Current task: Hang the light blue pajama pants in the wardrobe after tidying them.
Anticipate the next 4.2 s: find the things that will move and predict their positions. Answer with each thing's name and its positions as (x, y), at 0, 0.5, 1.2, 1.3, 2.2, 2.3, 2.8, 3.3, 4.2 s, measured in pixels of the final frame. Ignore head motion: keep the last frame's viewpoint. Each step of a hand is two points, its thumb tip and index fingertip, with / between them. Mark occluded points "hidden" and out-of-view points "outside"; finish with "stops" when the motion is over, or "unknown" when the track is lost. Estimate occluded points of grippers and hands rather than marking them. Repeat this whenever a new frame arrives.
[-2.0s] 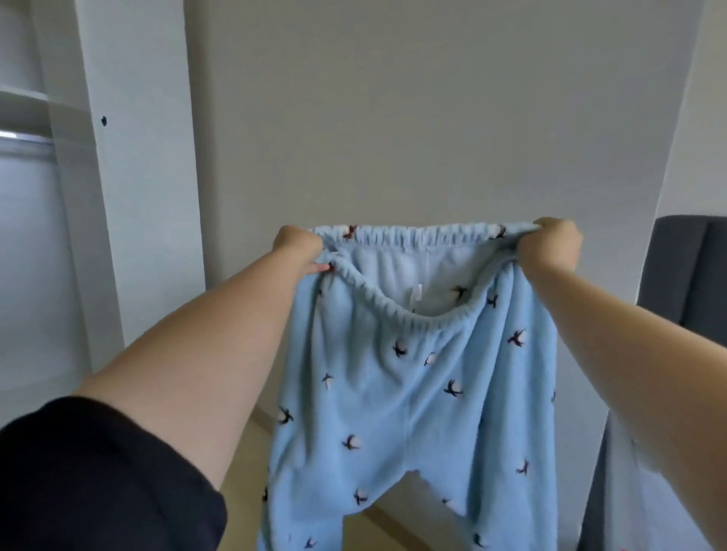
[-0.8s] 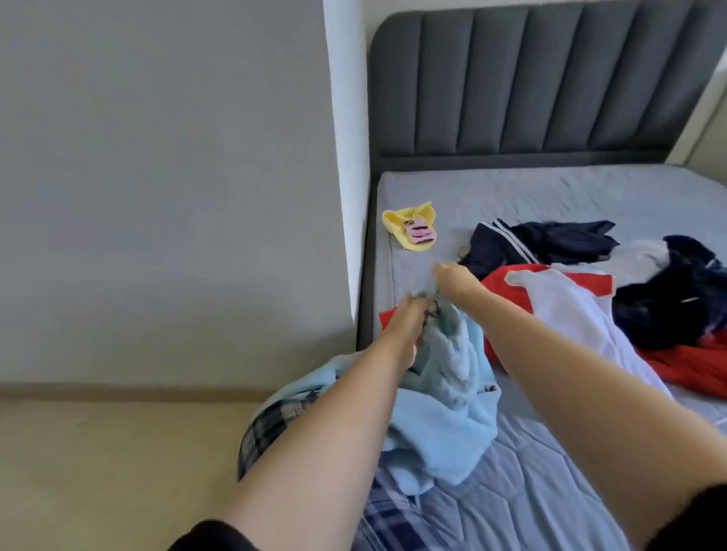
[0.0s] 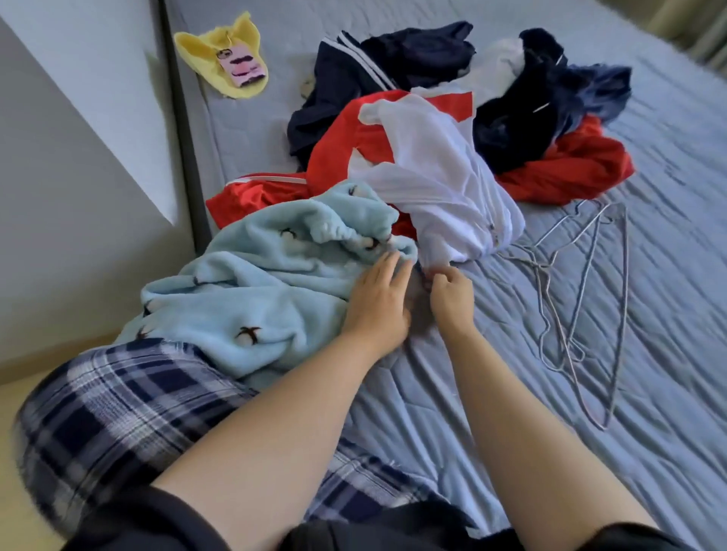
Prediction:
light blue pajama pants: (273, 290) (278, 289) (278, 289) (278, 289) (278, 295) (296, 303) (262, 290) (204, 292) (176, 299)
pink wire hanger: (585, 312) (590, 308) (574, 360) (582, 335) (386, 196) (375, 182) outside (140, 94) (79, 85)
left hand: (399, 302)/(405, 257) (426, 353)/(438, 311) (400, 345)/(417, 321) (399, 344)/(415, 322) (319, 246)/(315, 242) (294, 221)/(294, 229) (61, 127)/(64, 144) outside outside
right hand: (441, 279)/(427, 271) (523, 313)/(552, 300) (535, 314)/(534, 310) (551, 300)/(542, 296) (384, 199)/(375, 208) (372, 183)/(363, 196) (281, 39)/(278, 68) (239, 43)/(250, 97) (206, 49)/(219, 78)

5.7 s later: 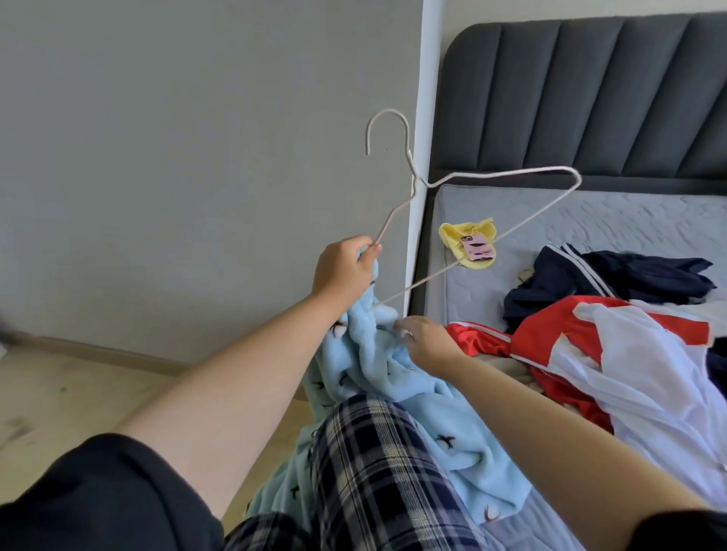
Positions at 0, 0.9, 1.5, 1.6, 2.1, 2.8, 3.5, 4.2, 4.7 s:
light blue pajama pants: (403, 392) (435, 414) (432, 406) (432, 403) (389, 365) (189, 220) (86, 193) (48, 235) (83, 261)
pink wire hanger: (443, 216) (415, 303) (420, 301) (420, 298) (381, 229) outside outside outside outside
left hand: (372, 246)/(356, 265) (350, 309)/(338, 317) (361, 300)/(352, 306) (359, 300)/(349, 307) (315, 233)/(311, 246) outside outside outside outside
right hand: (411, 334)/(395, 331) (533, 356)/(532, 354) (512, 303)/(497, 295) (516, 311)/(501, 304) (474, 239)/(475, 239) outside outside outside outside

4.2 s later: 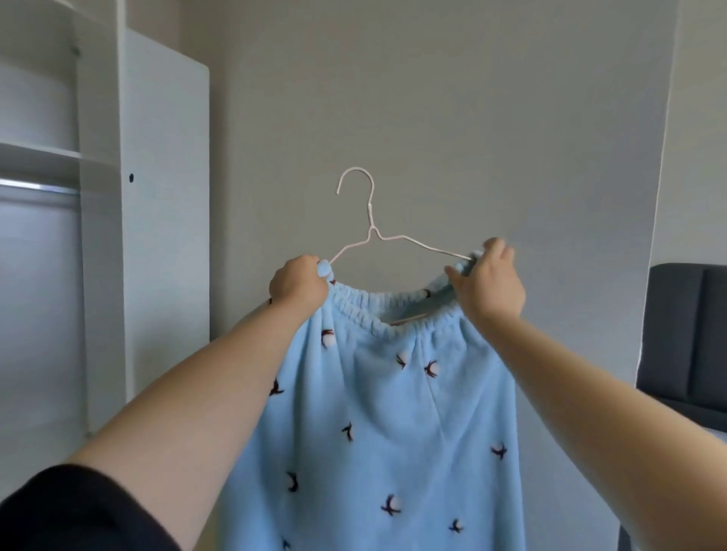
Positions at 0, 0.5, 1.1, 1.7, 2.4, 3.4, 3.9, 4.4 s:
light blue pajama pants: (381, 420) (395, 445) (420, 447) (405, 480) (414, 471) (428, 486) (417, 485) (381, 414)
pink wire hanger: (375, 250) (388, 282) (409, 266) (401, 296) (421, 298) (452, 328) (423, 327) (373, 315)
left hand: (315, 275)/(321, 278) (321, 314)/(332, 304) (341, 293)/(343, 293) (342, 312)/(341, 313) (365, 317)/(359, 330) (401, 341)/(402, 350) (375, 339)/(374, 346) (337, 327)/(332, 331)
right hand: (453, 267)/(482, 255) (450, 258)/(441, 257) (419, 309)/(411, 273) (403, 344)/(408, 342) (440, 408)/(433, 406) (431, 385)/(428, 367) (432, 373)/(437, 377) (400, 312)/(409, 324)

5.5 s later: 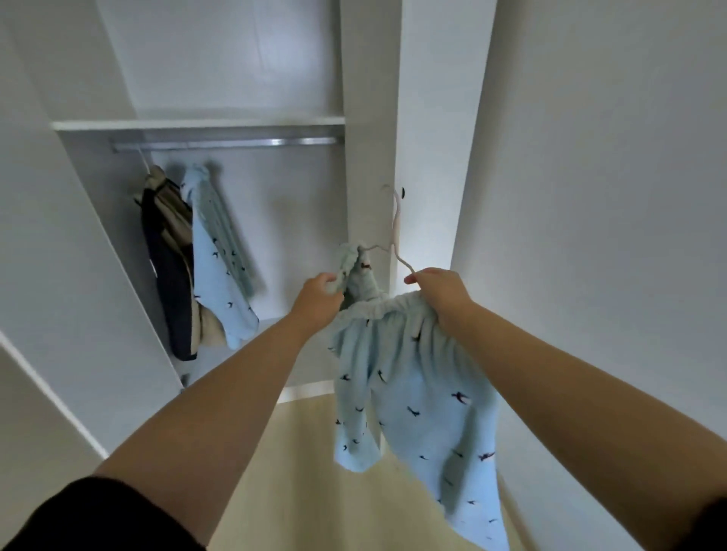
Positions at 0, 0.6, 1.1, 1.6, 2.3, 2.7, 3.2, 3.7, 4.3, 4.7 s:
light blue pajama pants: (415, 386) (286, 321) (258, 292) (252, 258) (252, 267) (251, 266) (248, 267) (248, 267) (248, 267) hidden
pink wire hanger: (393, 252) (261, 193) (236, 174) (223, 152) (224, 159) (220, 155) (225, 171) (225, 171) hidden hidden
left hand: (343, 292)/(340, 280) (271, 243)/(264, 258) (224, 197)/(226, 209) (217, 170)/(222, 181) (235, 193)/(235, 199) (239, 190)/(232, 176) (264, 204)/(259, 177) (310, 263)/(311, 227) (570, 441)/(594, 385) outside
right hand: (419, 278)/(402, 281) (269, 219)/(263, 214) (240, 186)/(243, 190) (247, 167)/(242, 169) (258, 195)/(264, 199) (265, 189)/(267, 186) (287, 200)/(293, 182) (341, 257)/(354, 232) (636, 475)/(676, 434) outside

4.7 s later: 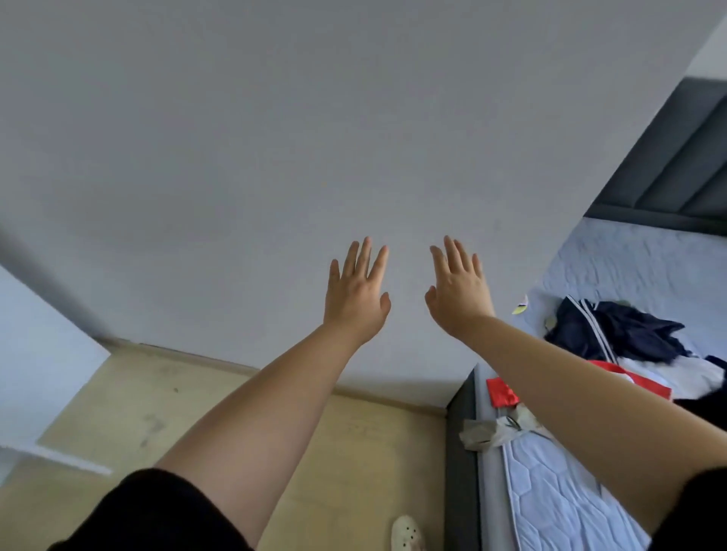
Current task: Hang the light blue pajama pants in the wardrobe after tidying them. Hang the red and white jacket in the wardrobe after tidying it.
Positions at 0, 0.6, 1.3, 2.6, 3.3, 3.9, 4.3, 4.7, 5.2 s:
red and white jacket: (619, 381) (619, 381) (619, 381) (560, 464) (539, 436) (524, 438) (531, 446) (524, 466) (522, 471)
left hand: (386, 289)/(382, 242) (431, 326)/(440, 297) (484, 380)/(488, 354) (508, 444)/(500, 441) (543, 447)/(540, 436) (533, 460)/(529, 443) (517, 459)/(502, 437) (502, 444)/(494, 441) (507, 468)/(508, 475)
right hand: (433, 284)/(435, 242) (473, 334)/(468, 302) (523, 389)/(520, 361) (561, 480)/(592, 465) (592, 462)/(593, 453) (570, 481)/(575, 472) (588, 485)/(599, 488) (562, 500)/(568, 506) (570, 492)/(567, 493)

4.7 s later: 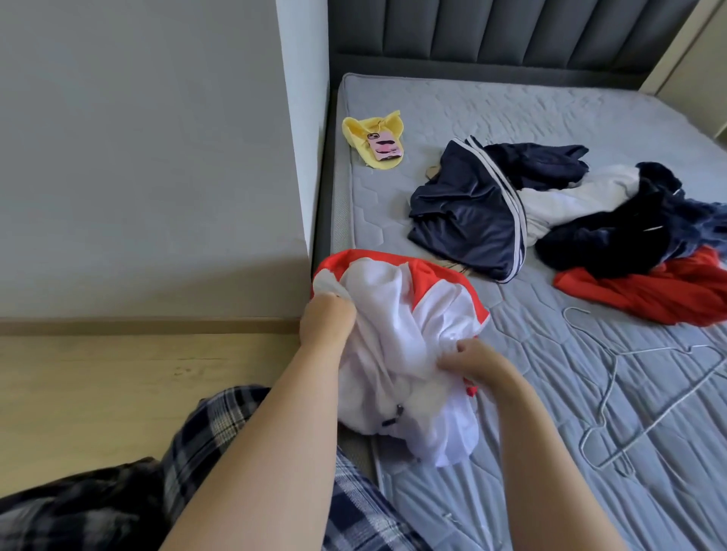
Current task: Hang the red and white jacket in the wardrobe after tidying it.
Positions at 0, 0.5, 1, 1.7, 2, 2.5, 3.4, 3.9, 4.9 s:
red and white jacket: (400, 347) (398, 352) (395, 356) (395, 362) (396, 358) (345, 285) hidden hidden hidden
left hand: (335, 299)/(331, 305) (348, 336)/(347, 344) (344, 297)/(332, 294) (349, 279)/(341, 287) (358, 282)/(357, 285) (247, 30)/(256, 43) unknown
right hand: (440, 365)/(448, 369) (455, 352)/(451, 356) (431, 304)/(428, 311) (429, 316)/(426, 316) (428, 299)/(425, 304) (264, 44)/(247, 43) unknown

